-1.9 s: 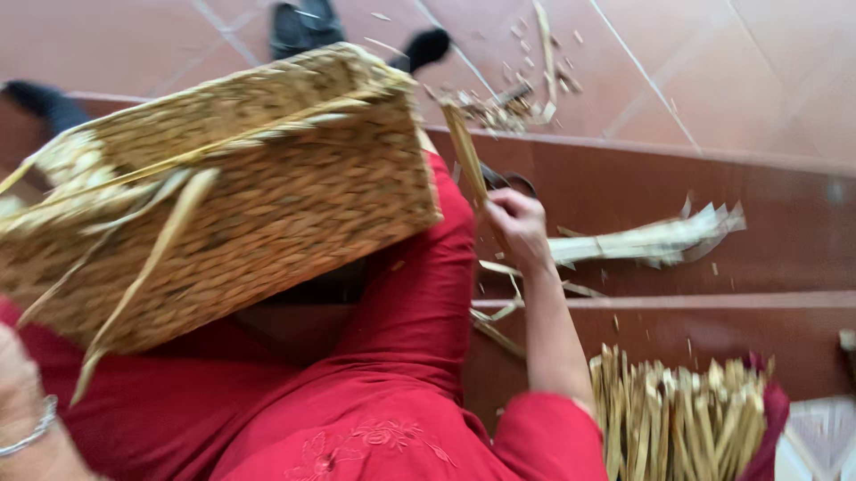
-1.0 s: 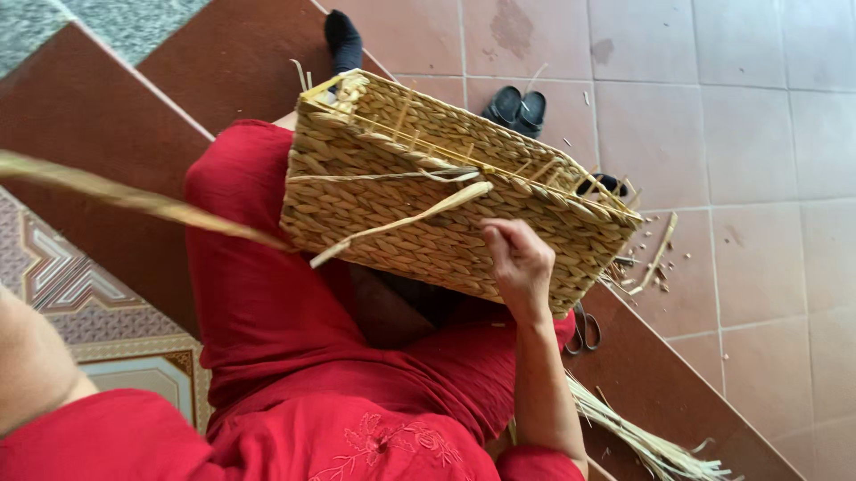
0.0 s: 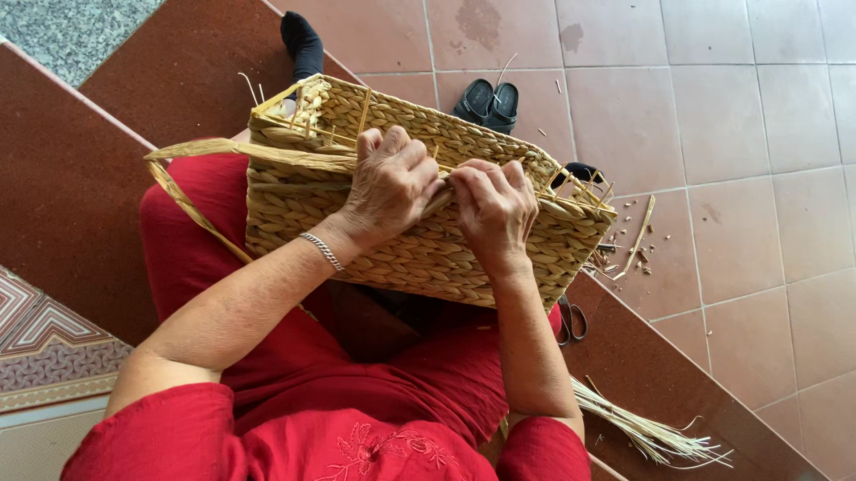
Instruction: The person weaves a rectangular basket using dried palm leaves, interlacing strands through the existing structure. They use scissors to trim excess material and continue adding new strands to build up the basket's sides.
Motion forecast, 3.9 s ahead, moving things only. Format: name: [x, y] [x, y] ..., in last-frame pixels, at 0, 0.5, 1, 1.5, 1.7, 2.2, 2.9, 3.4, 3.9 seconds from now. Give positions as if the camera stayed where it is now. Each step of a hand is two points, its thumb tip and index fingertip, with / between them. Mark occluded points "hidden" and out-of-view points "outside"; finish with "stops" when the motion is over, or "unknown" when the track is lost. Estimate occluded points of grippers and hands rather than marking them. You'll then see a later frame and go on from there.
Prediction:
long dried leaf strand: [181, 150] [179, 167] [178, 163] [178, 203] [215, 280] [369, 216] [209, 278] [309, 205] [303, 205]
left hand: [447, 178]/[436, 173] [410, 180]/[416, 169] [406, 172]/[395, 145] [436, 170]/[431, 164] [428, 210]/[433, 201] [372, 167]/[364, 166] [357, 212]/[360, 196] [399, 235]/[410, 217] [397, 171]/[402, 163]
right hand: [453, 177]/[456, 173] [440, 164]/[441, 160] [450, 174]/[450, 160] [453, 170]/[451, 160] [439, 162]/[440, 161] [433, 169]/[434, 167] [431, 162]/[420, 152] [424, 169]/[428, 155] [428, 169]/[425, 155]

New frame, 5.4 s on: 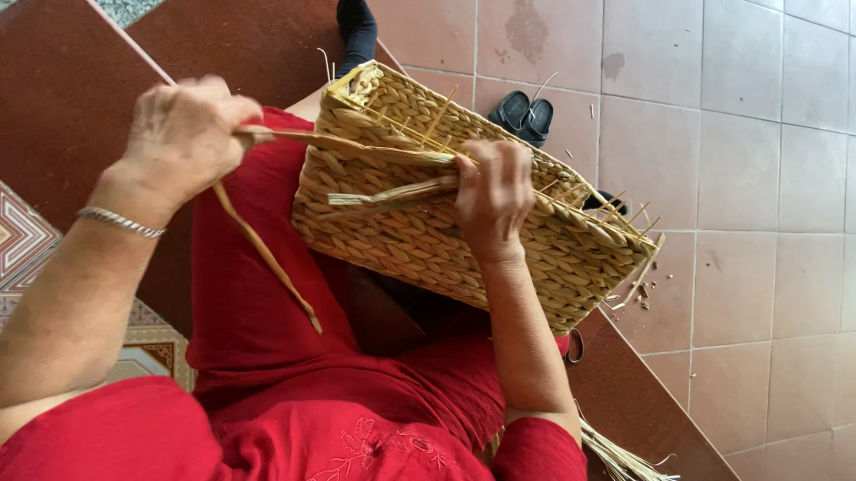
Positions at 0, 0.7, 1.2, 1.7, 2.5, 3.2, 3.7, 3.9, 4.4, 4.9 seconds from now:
rectangular woven basket: [457, 207] [453, 205] [460, 204] [458, 204] [456, 205] [458, 207] [451, 214] [447, 216] [463, 220] [487, 226]
long dried leaf strand: [254, 134] [235, 157] [235, 162] [255, 178] [237, 181] [238, 175] [314, 210] stops
left hand: [276, 148]/[276, 111] [388, 144]/[380, 146] [439, 181]/[441, 163] [436, 181]/[440, 171] [401, 167]/[392, 163] [379, 128]/[340, 124] [363, 133]/[325, 128] [358, 139]/[316, 142] [347, 155]/[307, 155] [379, 173]/[376, 174]
right hand: [460, 152]/[469, 147] [448, 198]/[447, 158] [462, 162]/[465, 154] [453, 158]/[454, 149] [443, 150]/[449, 152] [439, 141]/[452, 148] [623, 280]/[622, 273] [624, 265]/[594, 265] [620, 293]/[604, 284] [557, 315]/[571, 316]

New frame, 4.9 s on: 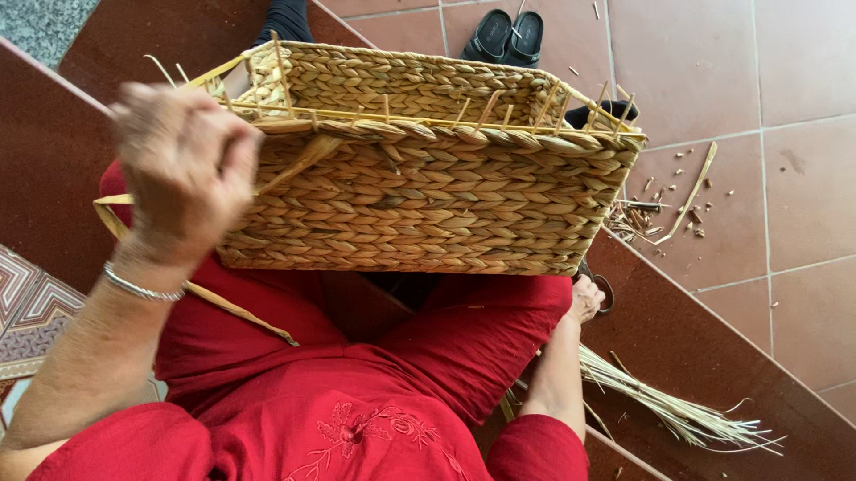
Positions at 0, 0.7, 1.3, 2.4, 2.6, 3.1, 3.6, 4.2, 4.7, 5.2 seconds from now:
rectangular woven basket: [415, 167] [405, 162] [401, 142] [396, 136] [402, 137] [399, 139] [392, 147] [392, 147] [392, 147] [385, 144]
dark metal scissors: [595, 286] [581, 271] [552, 237] [431, 194] [433, 193] [430, 191] [412, 301] hidden hidden [287, 281]
long dried leaf strand: [114, 200] [114, 200] [114, 200] [114, 200] [114, 200] [114, 200] [114, 200] [100, 179] [168, 176] [79, 142]
left hand: [257, 129]/[241, 130] [382, 159]/[389, 173] [373, 157]/[384, 170] [377, 160]/[389, 170] [375, 160]/[387, 170] [379, 160]/[387, 173] [168, 172]/[161, 176] [163, 170]/[149, 168] [225, 187]/[203, 164] [125, 134]/[126, 124]
right hand: [568, 257]/[587, 255] [562, 258]/[586, 262] [557, 221]/[513, 225] [430, 194]/[439, 226] [429, 193]/[437, 222] [423, 188]/[435, 214] [396, 322]/[390, 279] [304, 280]/[270, 235] [282, 290]/[275, 286] [310, 127]/[270, 87]

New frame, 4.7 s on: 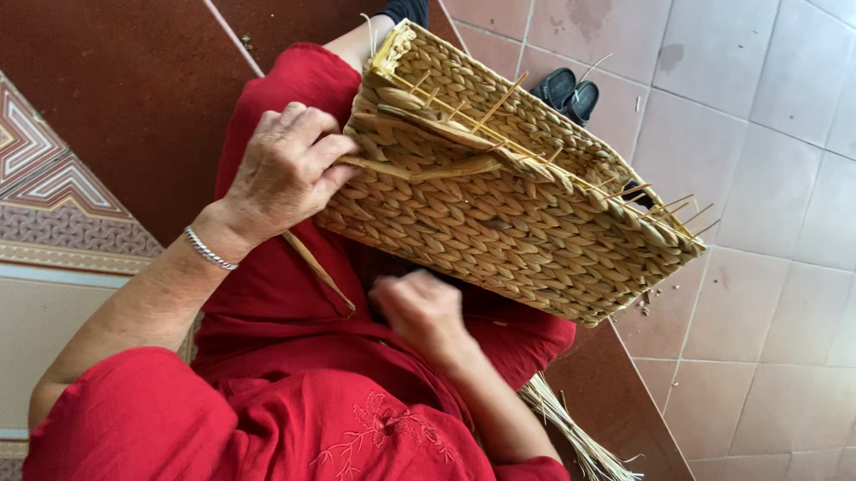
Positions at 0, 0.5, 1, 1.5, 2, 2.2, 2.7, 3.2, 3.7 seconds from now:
long dried leaf strand: [341, 160] [331, 127] [361, 78] [344, 55] outside [263, 93] [273, 113] [274, 114] [284, 159]
left hand: [349, 172]/[350, 149] [324, 111]/[336, 106] [462, 128]/[475, 90] [454, 150]/[461, 143] [425, 61]/[429, 31] [390, 116]/[391, 121] [408, 150]/[397, 130] [411, 98]/[412, 77] [453, 121]/[450, 107]
right hand: [373, 284]/[371, 279] [466, 161]/[464, 123] [486, 139]/[489, 130] [481, 124]/[485, 111] [476, 122]/[473, 114] [480, 106]/[486, 98] [466, 95]/[465, 76] [469, 132]/[470, 114] [468, 116]/[471, 108]

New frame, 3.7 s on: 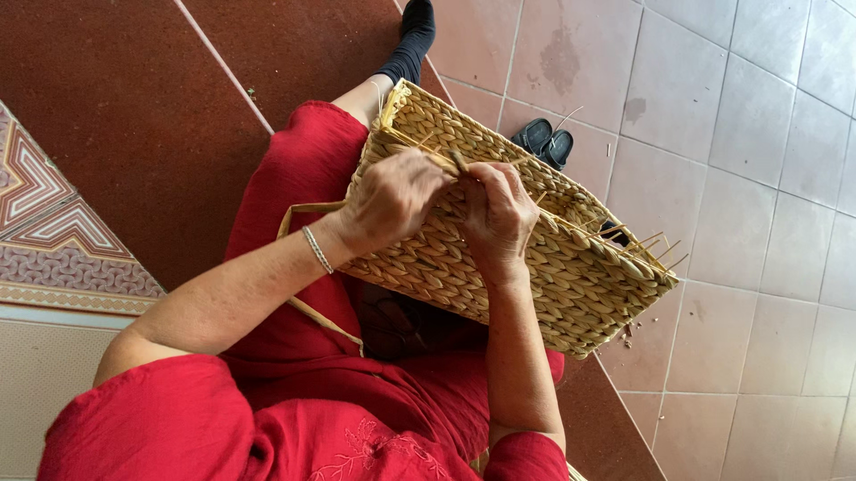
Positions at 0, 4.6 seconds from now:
rectangular woven basket: [495, 230] [477, 282]
long dried leaf strand: [294, 208] [305, 244]
left hand: [451, 177]/[448, 165] [392, 279]/[405, 238]
right hand: [465, 173]/[467, 167] outside/[540, 477]

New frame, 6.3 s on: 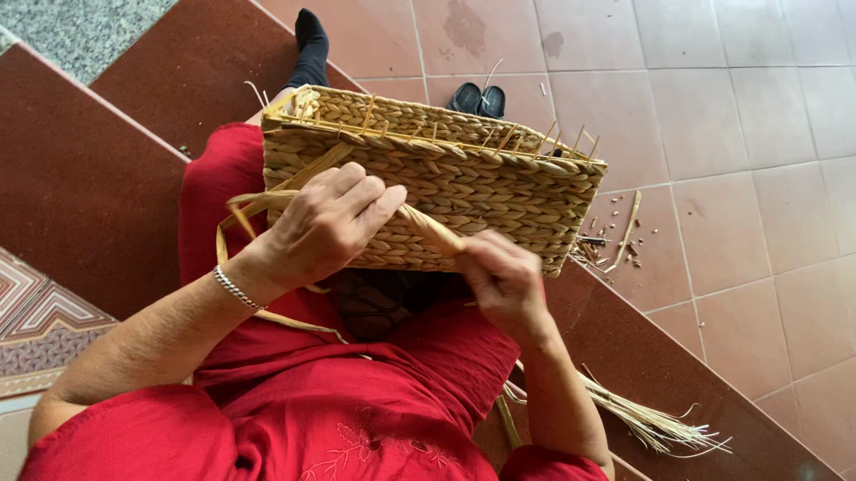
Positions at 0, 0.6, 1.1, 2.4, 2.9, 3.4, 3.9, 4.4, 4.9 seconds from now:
long dried leaf strand: [421, 224] [408, 249] [406, 253] [411, 247] [427, 251] [444, 263] [444, 294] [529, 272] [547, 290]
left hand: [382, 223]/[395, 199] [384, 241]/[390, 216] [391, 268]/[388, 268] [412, 250]/[414, 240] [405, 258]/[418, 257] [415, 290]/[420, 269] [489, 241]/[481, 271] [520, 287]/[509, 311] [456, 336]/[446, 362]
right hand: [458, 256]/[454, 248] [421, 269]/[419, 249] [426, 249]/[425, 244] [422, 244]/[423, 244] [516, 208]/[511, 209] [566, 193]/[555, 201] [525, 205]/[495, 216] [691, 169]/[662, 167] [820, 186]/[793, 181]

